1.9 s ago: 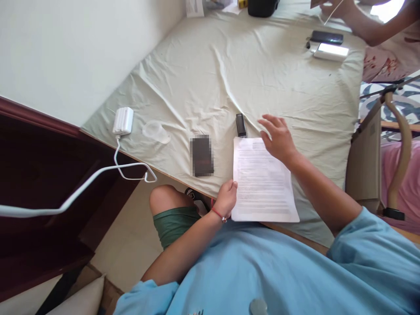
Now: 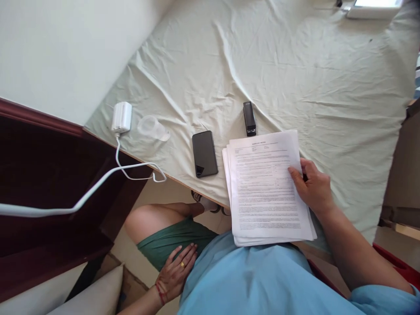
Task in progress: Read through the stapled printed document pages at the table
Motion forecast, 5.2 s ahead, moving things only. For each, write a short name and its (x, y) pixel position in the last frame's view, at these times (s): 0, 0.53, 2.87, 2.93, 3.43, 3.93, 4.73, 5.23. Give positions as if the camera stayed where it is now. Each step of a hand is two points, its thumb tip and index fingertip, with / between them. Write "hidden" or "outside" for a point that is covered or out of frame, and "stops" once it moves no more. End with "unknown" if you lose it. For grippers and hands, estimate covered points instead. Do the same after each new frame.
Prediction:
stack of printed document pages: (268, 187) (283, 183) (286, 183) (283, 184) (281, 186) (280, 186) (277, 186) (279, 181)
right hand: (290, 169)/(289, 165) (311, 165)/(313, 167) (309, 164)/(318, 171) (307, 165)/(316, 170) (298, 169)/(298, 168) unknown

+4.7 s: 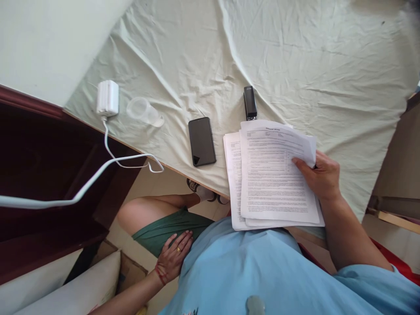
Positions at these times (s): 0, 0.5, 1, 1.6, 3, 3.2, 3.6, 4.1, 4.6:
stack of printed document pages: (276, 175) (278, 170) (317, 152) (284, 168) (318, 153) (322, 150) (297, 154) (277, 167) (276, 166)
right hand: (295, 158)/(299, 165) (303, 158)/(305, 157) (334, 150)/(344, 142) (304, 157)/(305, 152) (341, 147)/(352, 142) (344, 146)/(353, 142) (316, 153)/(322, 146) (297, 160)/(299, 156) (297, 158)/(298, 160)

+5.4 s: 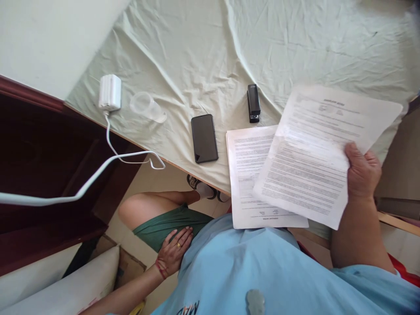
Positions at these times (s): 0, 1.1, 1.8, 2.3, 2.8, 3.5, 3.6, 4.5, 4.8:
stack of printed document pages: (308, 159) (266, 176) (267, 178) (277, 164) (280, 145) (277, 174) (275, 177) (276, 186) (276, 186)
left hand: (182, 244)/(195, 236) (185, 240)/(196, 235) (233, 181)/(225, 169) (242, 173)/(238, 171) (253, 151)/(245, 140) (248, 166)/(258, 170) (250, 170)/(260, 176) (247, 163)/(255, 159) (250, 139)/(255, 149)
right hand: (347, 142)/(345, 143) (300, 157)/(302, 145) (294, 160)/(295, 148) (304, 158)/(299, 156) (311, 144)/(306, 137) (303, 158)/(294, 151) (314, 145)/(324, 122) (268, 123)/(261, 133) (260, 129)/(254, 134)

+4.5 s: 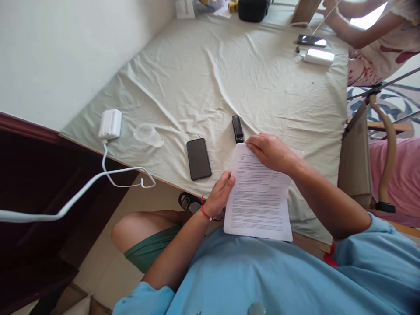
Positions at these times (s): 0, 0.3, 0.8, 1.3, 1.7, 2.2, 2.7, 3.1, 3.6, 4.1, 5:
stack of printed document pages: (261, 191) (261, 191) (261, 192) (262, 194) (261, 193) (266, 182) (266, 175) (267, 174) (263, 181) (253, 188) (248, 187)
left hand: (236, 175)/(242, 172) (237, 156)/(241, 163) (240, 156)/(240, 166) (239, 154)/(242, 163) (242, 151)/(242, 163) (244, 165)/(246, 168) (248, 171)/(246, 177) (248, 170)/(247, 176) (243, 176)/(241, 186) (228, 188)/(227, 198) (222, 187)/(225, 195)
right hand: (248, 144)/(245, 151) (244, 148)/(240, 152) (245, 149)/(242, 153) (241, 152)/(237, 158) (242, 147)/(242, 153) (249, 140)/(248, 145) (247, 134)/(245, 136) (251, 138)/(237, 138) (267, 133)/(260, 126) (274, 151)/(275, 153) (274, 150)/(276, 154)

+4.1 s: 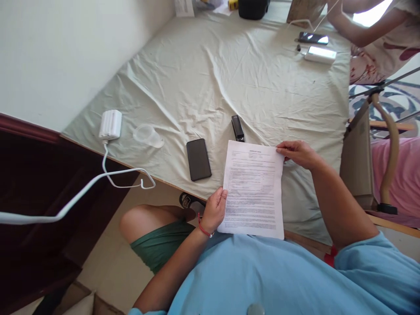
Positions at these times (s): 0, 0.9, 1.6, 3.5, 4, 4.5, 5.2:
right hand: (274, 151)/(274, 153) (274, 151)/(276, 154) (284, 144)/(278, 147) (272, 156)/(275, 162) unknown

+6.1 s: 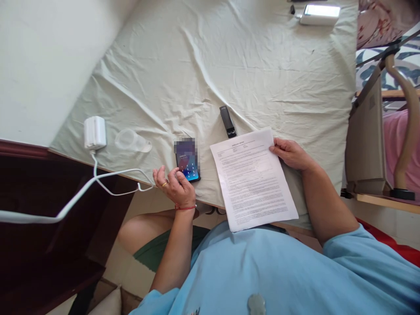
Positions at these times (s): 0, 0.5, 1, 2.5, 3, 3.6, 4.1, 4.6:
left hand: (177, 173)/(179, 168) (179, 171)/(181, 165) (179, 171)/(182, 164) (203, 195)/(207, 185) (228, 183)/(233, 183) (226, 185)/(229, 194) (226, 183)/(231, 189) (227, 186)/(228, 193)
right hand: (268, 149)/(271, 153) (268, 148)/(270, 153) (268, 149)/(270, 153) (275, 145)/(268, 143) (274, 142)/(268, 141) (274, 138)/(275, 137) (276, 142)/(279, 142) (318, 184)/(310, 184)

